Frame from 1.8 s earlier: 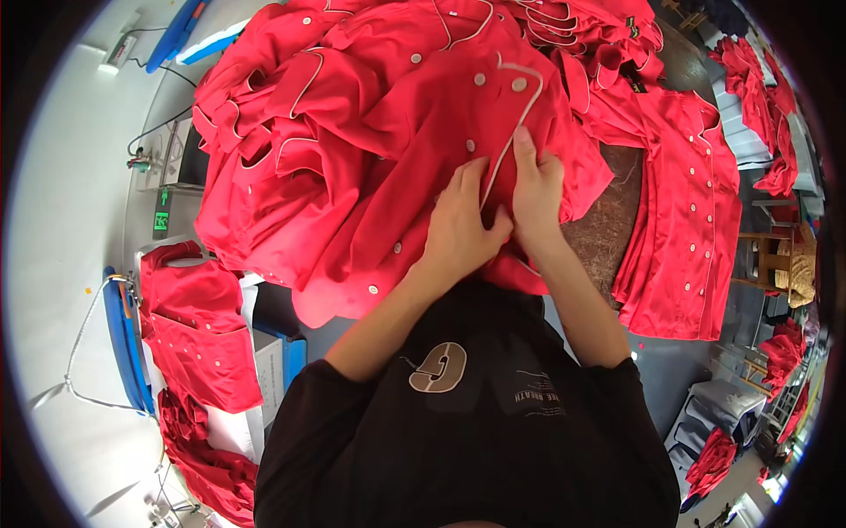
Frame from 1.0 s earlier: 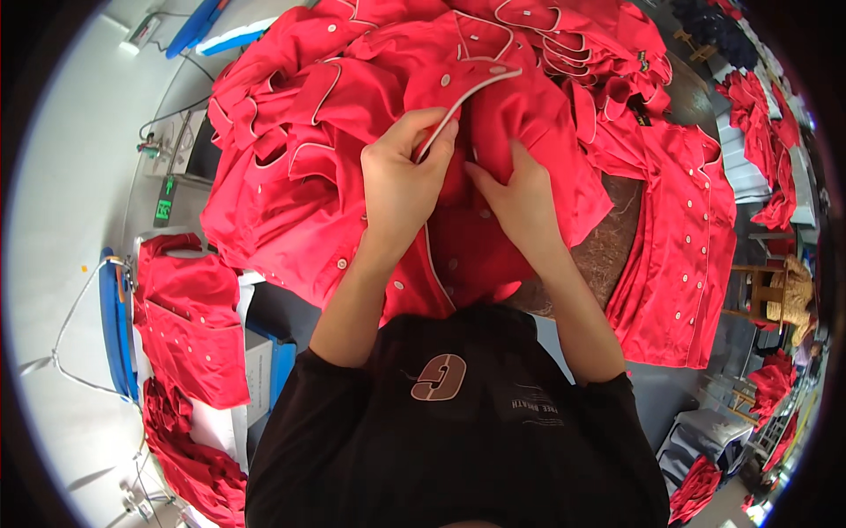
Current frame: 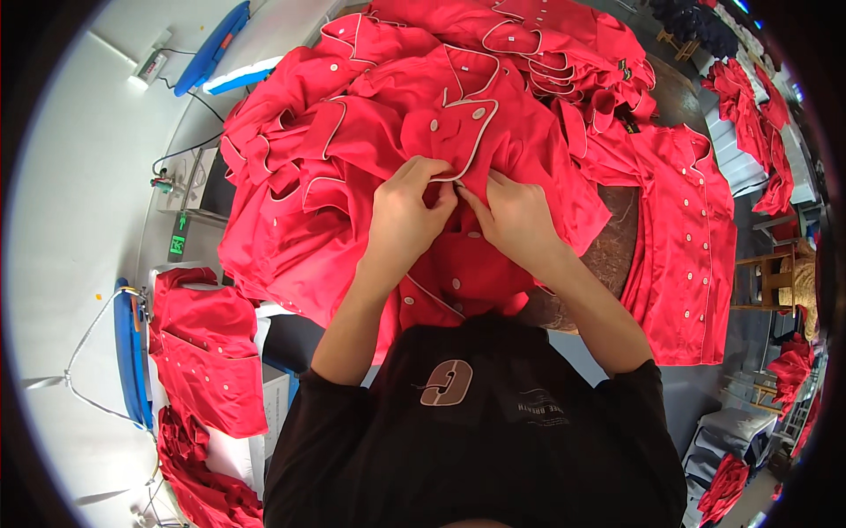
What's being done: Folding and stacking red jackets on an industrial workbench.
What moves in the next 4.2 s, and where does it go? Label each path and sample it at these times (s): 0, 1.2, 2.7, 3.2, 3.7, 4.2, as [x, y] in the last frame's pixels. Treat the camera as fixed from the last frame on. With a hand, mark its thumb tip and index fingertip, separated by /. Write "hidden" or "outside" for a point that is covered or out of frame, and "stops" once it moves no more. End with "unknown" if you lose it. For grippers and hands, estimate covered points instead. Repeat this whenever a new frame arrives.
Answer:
red double-breasted chef jacket: [463, 169] [498, 165] [492, 182] [514, 171] [552, 182] [540, 186]
left hand: [445, 183]/[446, 168] [463, 200]/[473, 188] [479, 194]/[479, 189] [455, 173]/[447, 164] [538, 222]/[546, 202] [530, 236]/[539, 214]
right hand: [468, 195]/[468, 176] [471, 179]/[488, 198] [499, 193]/[505, 187] [545, 196]/[541, 190] [553, 224]/[554, 213] [544, 226]/[558, 247]

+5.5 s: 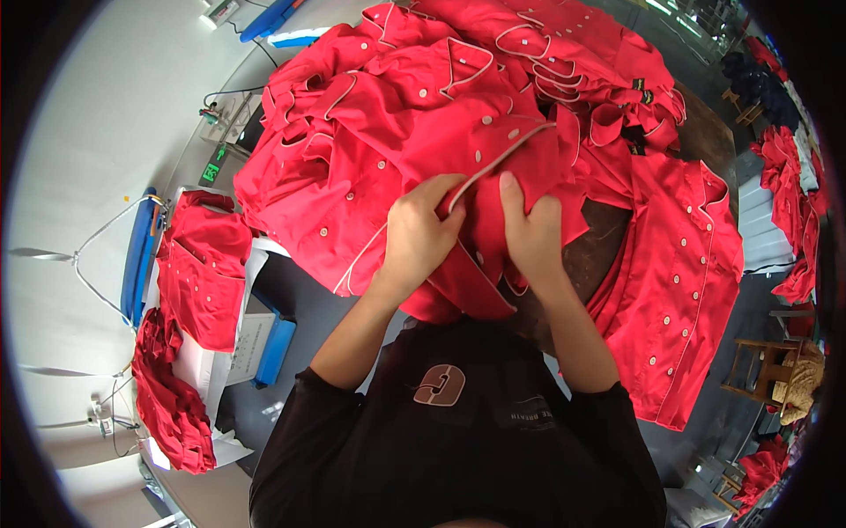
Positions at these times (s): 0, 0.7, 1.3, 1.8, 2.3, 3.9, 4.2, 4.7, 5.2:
red double-breasted chef jacket: [473, 169] [475, 175] [449, 193] [473, 207] [468, 224] [477, 203] [477, 196] [476, 196] [484, 194]
left hand: [459, 200]/[459, 185] [409, 177]/[415, 176] [375, 210]/[382, 215] [438, 245]/[436, 236] [429, 257]/[435, 247] [466, 266]/[475, 247] [467, 272]/[476, 252] [460, 262]/[478, 243] [467, 264]/[482, 249]
right hand: [502, 180]/[507, 208] [453, 243]/[473, 203] [499, 208]/[499, 200] [539, 251]/[542, 233] [499, 316]/[509, 293] [489, 274]/[495, 255] [484, 280]/[493, 260] [483, 266]/[488, 253] [501, 253]/[506, 244]

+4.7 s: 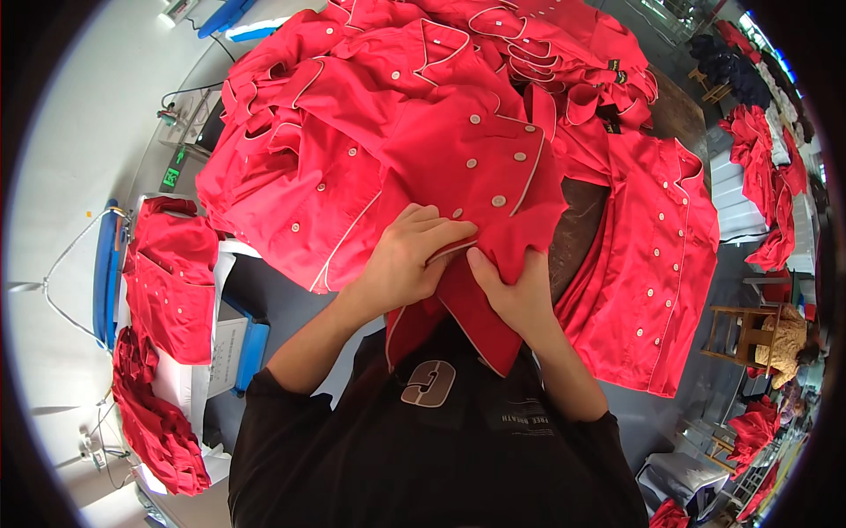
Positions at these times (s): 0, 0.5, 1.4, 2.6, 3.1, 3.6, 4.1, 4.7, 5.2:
red double-breasted chef jacket: [463, 178] [473, 176] [469, 162] [470, 183] [462, 180] [456, 186] [465, 180] [463, 187] [478, 193]
left hand: [449, 248]/[468, 227] [458, 250]/[474, 234] [457, 204]/[458, 189] [378, 120]/[381, 112] [266, 236]/[262, 232] [370, 122]/[371, 105] [381, 125]/[379, 119] [237, 197]/[232, 188] [478, 304]/[474, 253]
right hand: [475, 251]/[479, 237] [494, 236]/[497, 227] [480, 218]/[486, 221] [513, 222]/[517, 216] [525, 214]/[527, 212] [516, 229]/[525, 214] [523, 237]/[523, 239] [528, 258]/[530, 244] [519, 269]/[524, 239]

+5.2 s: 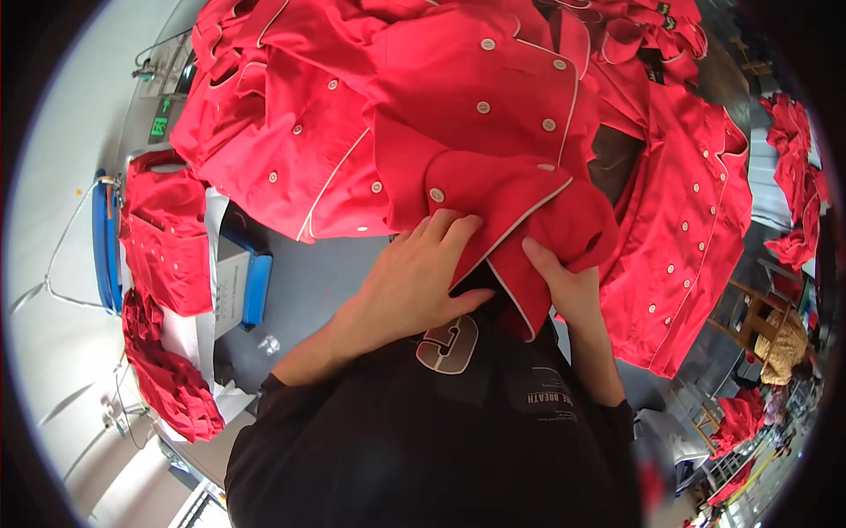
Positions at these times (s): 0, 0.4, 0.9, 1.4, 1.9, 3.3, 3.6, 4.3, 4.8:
red double-breasted chef jacket: [482, 145] [484, 139] [485, 144] [436, 165] [426, 169] [489, 180] [488, 179] [484, 175] [481, 176]
left hand: [474, 282]/[473, 222] [392, 214]/[403, 214] [302, 157]/[328, 107] [259, 104]/[286, 85] [243, 103]/[269, 70] [441, 282]/[459, 262] [446, 273]/[474, 251] [446, 276]/[471, 249] [458, 271]/[475, 251]
right hand: [527, 246]/[537, 206] [521, 215]/[526, 179] [657, 198]/[647, 186] [596, 294]/[607, 235] [638, 246]/[629, 226] [495, 328]/[511, 274] [486, 291]/[504, 249] [474, 283]/[483, 247] [468, 292]/[472, 263]

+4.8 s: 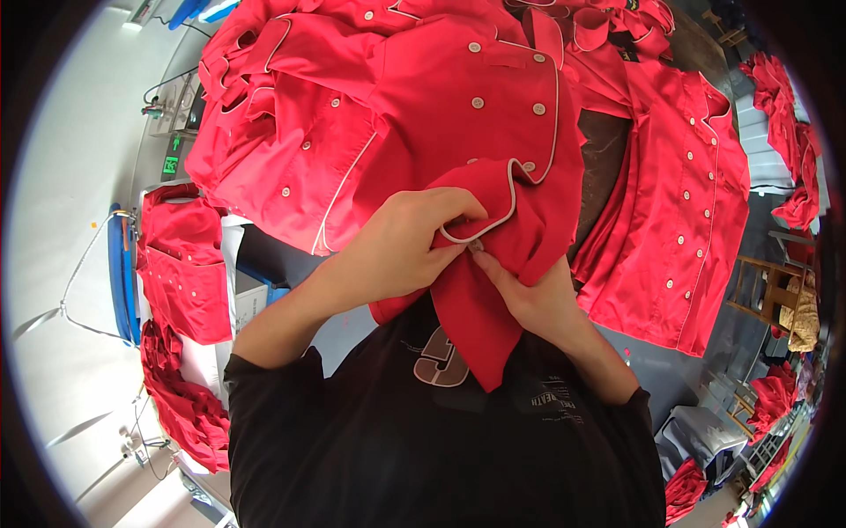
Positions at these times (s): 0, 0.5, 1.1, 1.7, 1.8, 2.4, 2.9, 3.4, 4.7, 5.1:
red double-breasted chef jacket: [476, 145] [471, 144] [471, 144] [471, 143] [471, 142] [472, 139] [473, 131] [466, 130] [452, 159] [400, 155]
left hand: [466, 238]/[480, 216] [453, 256]/[465, 225] [445, 262]/[461, 232] [466, 271]/[471, 253] [467, 275]/[473, 256] [460, 259]/[480, 248] [460, 206]/[467, 186] [456, 208]/[456, 186] [422, 57]/[414, 29] [298, 127]/[281, 82]
right hand: [479, 259]/[480, 230] [479, 254]/[489, 210] [473, 259]/[474, 218] [485, 238]/[487, 201] [486, 239]/[488, 203] [495, 236]/[493, 213] [488, 197]/[480, 178] [488, 192]/[481, 169] [533, 136]/[538, 122] [697, 214]/[684, 203]

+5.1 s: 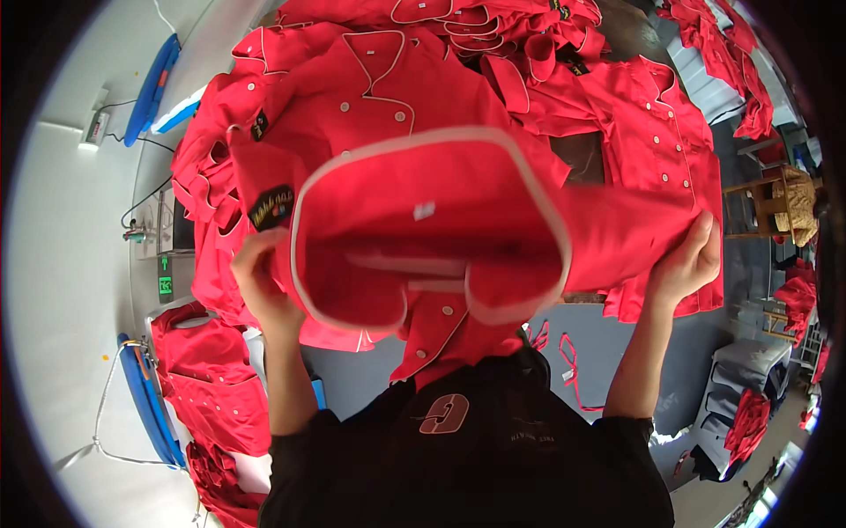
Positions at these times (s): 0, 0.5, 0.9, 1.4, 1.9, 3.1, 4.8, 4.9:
red double-breasted chef jacket: [443, 257] [449, 274] [615, 361] [702, 383] [669, 475] [712, 334] [627, 163] [624, 165]
left hand: [323, 248]/[296, 209] [354, 250]/[361, 221] [471, 358]/[462, 304] [615, 275]/[684, 207] unknown
right hand: [686, 209]/[672, 202] [603, 254]/[607, 253] unknown

